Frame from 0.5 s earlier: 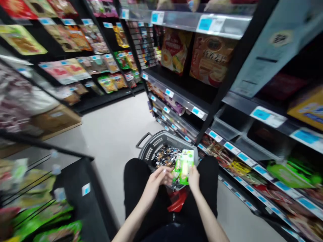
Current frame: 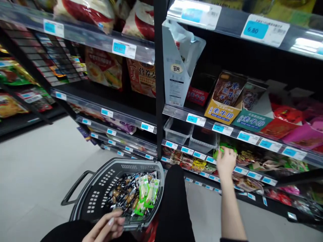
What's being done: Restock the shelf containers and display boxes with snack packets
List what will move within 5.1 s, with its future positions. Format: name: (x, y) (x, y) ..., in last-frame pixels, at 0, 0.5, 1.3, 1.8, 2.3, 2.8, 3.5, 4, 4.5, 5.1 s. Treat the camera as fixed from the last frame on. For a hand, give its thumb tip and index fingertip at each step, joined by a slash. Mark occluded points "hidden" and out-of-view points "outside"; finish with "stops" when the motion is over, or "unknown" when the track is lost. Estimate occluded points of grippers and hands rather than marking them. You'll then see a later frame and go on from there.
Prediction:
green snack packet: (226, 149) (231, 150) (151, 227) (153, 223) (157, 223) (159, 202) (149, 198) (144, 196) (144, 196) hidden
green snack packet: hidden hidden hidden hidden hidden hidden hidden hidden (222, 159) (141, 219)
right hand: (218, 152)/(217, 148) (242, 159)/(238, 151) (156, 210)/(155, 205) (153, 216)/(156, 210) (163, 198)/(157, 199) (163, 203)/(163, 199) (170, 195)/(167, 198) (226, 147)/(224, 144) (225, 178)/(222, 172) (144, 220)/(148, 213)

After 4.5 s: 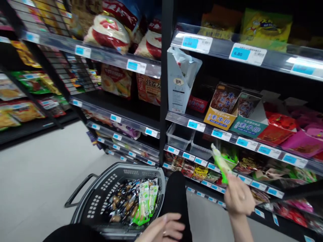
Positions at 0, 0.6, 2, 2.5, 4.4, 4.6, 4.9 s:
green snack packet: (221, 163) (144, 220) (144, 222) (136, 238) hidden (141, 207) (140, 205)
green snack packet: hidden hidden (160, 200) (170, 205) hidden (147, 206) (147, 206)
left hand: (168, 210)/(184, 210) (147, 230)/(144, 217) (147, 230)/(144, 223) (138, 216)/(142, 224) unknown
right hand: (224, 182)/(222, 176) (145, 223)/(149, 217) (162, 200)/(162, 196) (165, 198)/(167, 206) unknown

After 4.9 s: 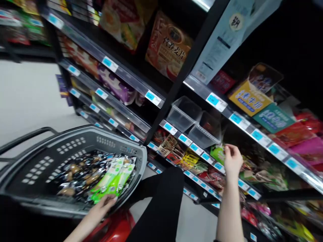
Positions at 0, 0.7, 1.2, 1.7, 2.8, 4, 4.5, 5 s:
green snack packet: hidden (242, 144) (109, 207) (116, 209) (126, 203) (122, 192) (111, 179) (111, 179)
left hand: (116, 198)/(116, 198) (123, 203)/(124, 202) (120, 207)/(118, 204) (120, 217)/(122, 208) (119, 212)/(123, 205) (121, 207)/(118, 197) (115, 199)/(115, 197) (121, 201)/(121, 200)
right hand: (222, 147)/(221, 146) (240, 150)/(239, 147) (99, 241)/(97, 233) (113, 206)/(116, 203) (131, 188)/(125, 190) (124, 188)/(125, 192) (182, 153)/(180, 151) (223, 134)/(226, 135)

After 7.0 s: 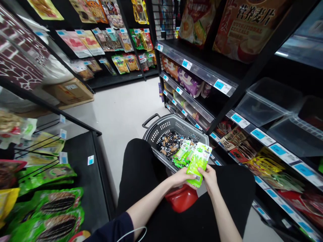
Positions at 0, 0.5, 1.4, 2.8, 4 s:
green snack packet: (198, 165) (198, 164) (190, 152) (186, 147) hidden
green snack packet: hidden hidden hidden outside (188, 164)
left hand: (197, 178)/(200, 173) (192, 166)/(201, 176) (183, 156)/(179, 153) (192, 162)/(192, 162) (193, 168)/(192, 163)

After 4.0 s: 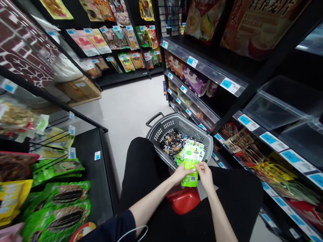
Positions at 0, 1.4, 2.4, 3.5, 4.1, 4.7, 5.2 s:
left hand: (196, 171)/(196, 165) (193, 163)/(192, 158) (192, 163)/(190, 158) (185, 159)/(195, 160) (195, 173)/(194, 165) (195, 167)/(194, 163) (193, 163)/(194, 161)
right hand: (195, 165)/(197, 168) (212, 162)/(203, 160) (214, 161)/(210, 158) (211, 161)/(207, 160) (213, 160)/(206, 158) (206, 164)/(204, 162) (202, 164)/(199, 162)

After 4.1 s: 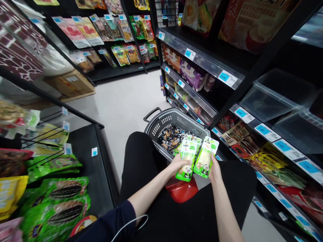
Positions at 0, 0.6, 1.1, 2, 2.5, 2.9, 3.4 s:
green snack packet: (187, 160) (186, 159) (186, 157) (187, 145) (185, 143) stops
green snack packet: (205, 157) (203, 158) (199, 159) (195, 150) (193, 145) stops
left hand: (193, 164)/(191, 156) (192, 158)/(191, 155) (190, 155)/(191, 153) (185, 152)/(184, 152) (187, 152)/(187, 153) (191, 154)/(191, 155) (190, 155)/(189, 155)
right hand: (210, 152)/(203, 150) (203, 156)/(201, 154) (199, 155)/(196, 154) unknown

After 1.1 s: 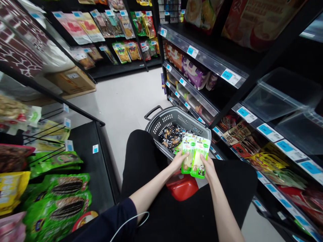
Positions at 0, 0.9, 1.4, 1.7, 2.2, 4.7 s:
green snack packet: (187, 155) (188, 144) (186, 141) stops
green snack packet: (200, 157) (196, 149) (194, 144) stops
left hand: (191, 153)/(192, 152) (186, 151)/(184, 151) (188, 151)/(188, 152) (192, 153)/(192, 154) (190, 154)/(190, 154) (196, 156)/(194, 156)

